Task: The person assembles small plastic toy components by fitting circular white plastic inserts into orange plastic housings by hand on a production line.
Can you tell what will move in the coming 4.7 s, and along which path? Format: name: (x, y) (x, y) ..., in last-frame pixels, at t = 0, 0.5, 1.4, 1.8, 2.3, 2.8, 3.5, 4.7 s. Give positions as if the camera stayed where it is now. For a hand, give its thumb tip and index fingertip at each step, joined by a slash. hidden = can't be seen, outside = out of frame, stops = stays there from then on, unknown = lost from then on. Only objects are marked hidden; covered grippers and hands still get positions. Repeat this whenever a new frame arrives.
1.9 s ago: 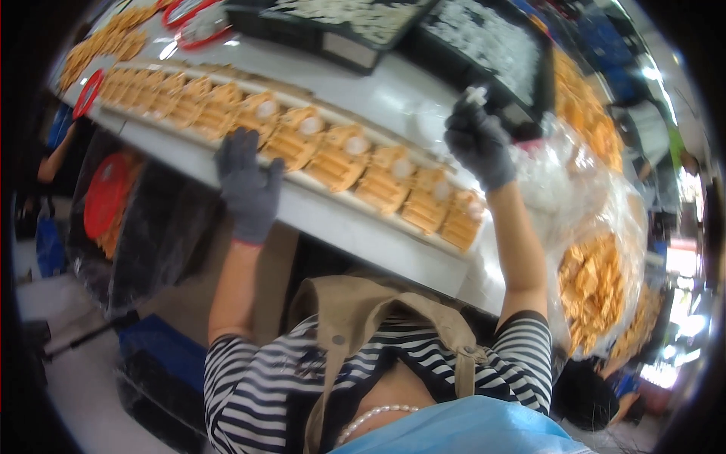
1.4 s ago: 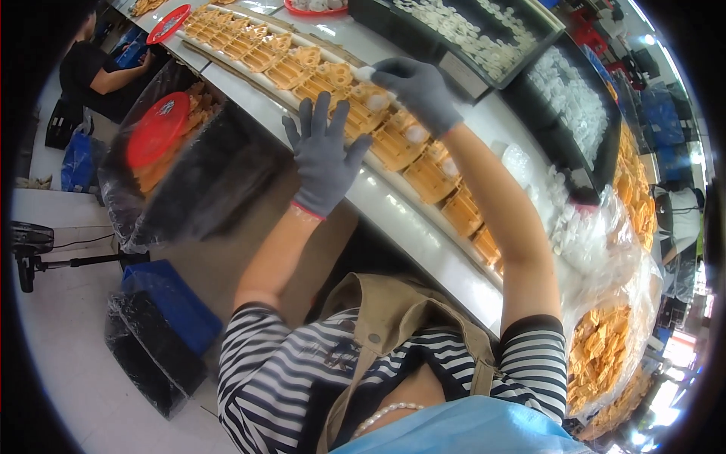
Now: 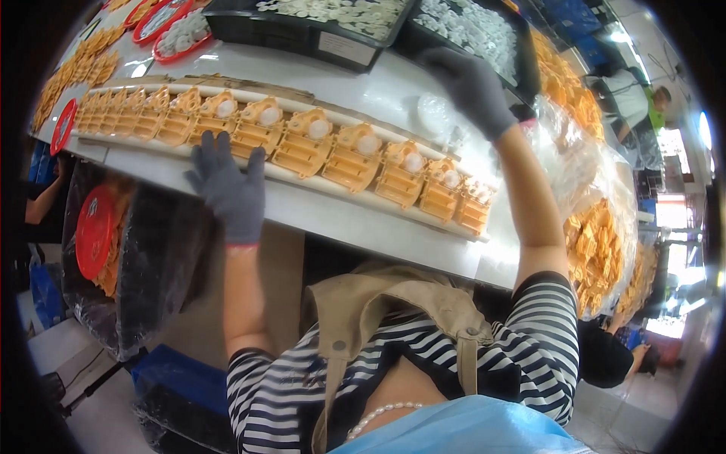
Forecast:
left hand: (260, 149)/(223, 133) (231, 149)/(205, 136) (249, 144)/(222, 127) (247, 150)/(221, 132) (244, 152)/(219, 134) (251, 151)/(224, 132) stops
right hand: (427, 67)/(420, 56) (451, 125)/(452, 121) (492, 148)/(489, 142) (490, 160)/(488, 162) (499, 150)/(494, 151) (467, 108)/(462, 105) (442, 105)/(435, 104) (451, 99)/(446, 97)

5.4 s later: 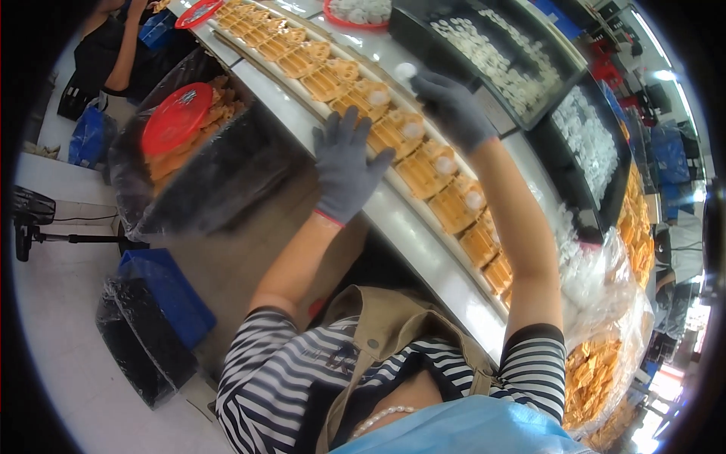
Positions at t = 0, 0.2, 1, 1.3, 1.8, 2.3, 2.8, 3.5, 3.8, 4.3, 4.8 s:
round white plastic insert: (405, 72) (362, 65) (348, 71) stops
left hand: (391, 151)/(368, 120) (379, 132)/(350, 100) (370, 117)/(336, 90) (369, 118)/(338, 89) (418, 168)/(408, 124) (396, 170)/(391, 142) (383, 160)/(387, 141) (384, 161)/(383, 143) (378, 159)/(381, 143) (422, 166)/(431, 148) (592, 140)/(593, 161)
right hand: (421, 87)/(412, 81) (374, 68)/(370, 63) (370, 75)/(365, 74) (412, 78)/(404, 72) (594, 169)/(591, 161) (557, 140)/(556, 143) (542, 138)/(538, 146) (534, 132)/(530, 124) (541, 135)/(536, 125) (578, 155)/(576, 147) (600, 158)/(598, 151)

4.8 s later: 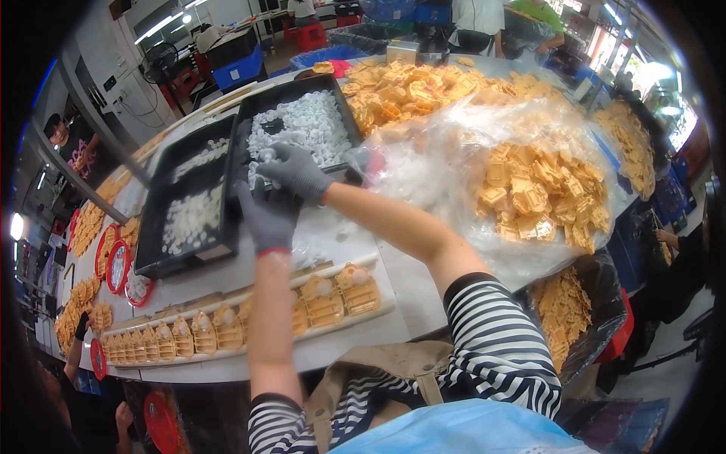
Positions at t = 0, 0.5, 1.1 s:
handful of small white plastic parts: (262, 178) (285, 187) (261, 244)
left hand: (237, 181)/(272, 167) (264, 182)/(289, 162) (228, 245)/(240, 224)
right hand: (261, 167)/(262, 160) (285, 189)/(278, 170) (264, 206)/(249, 200)

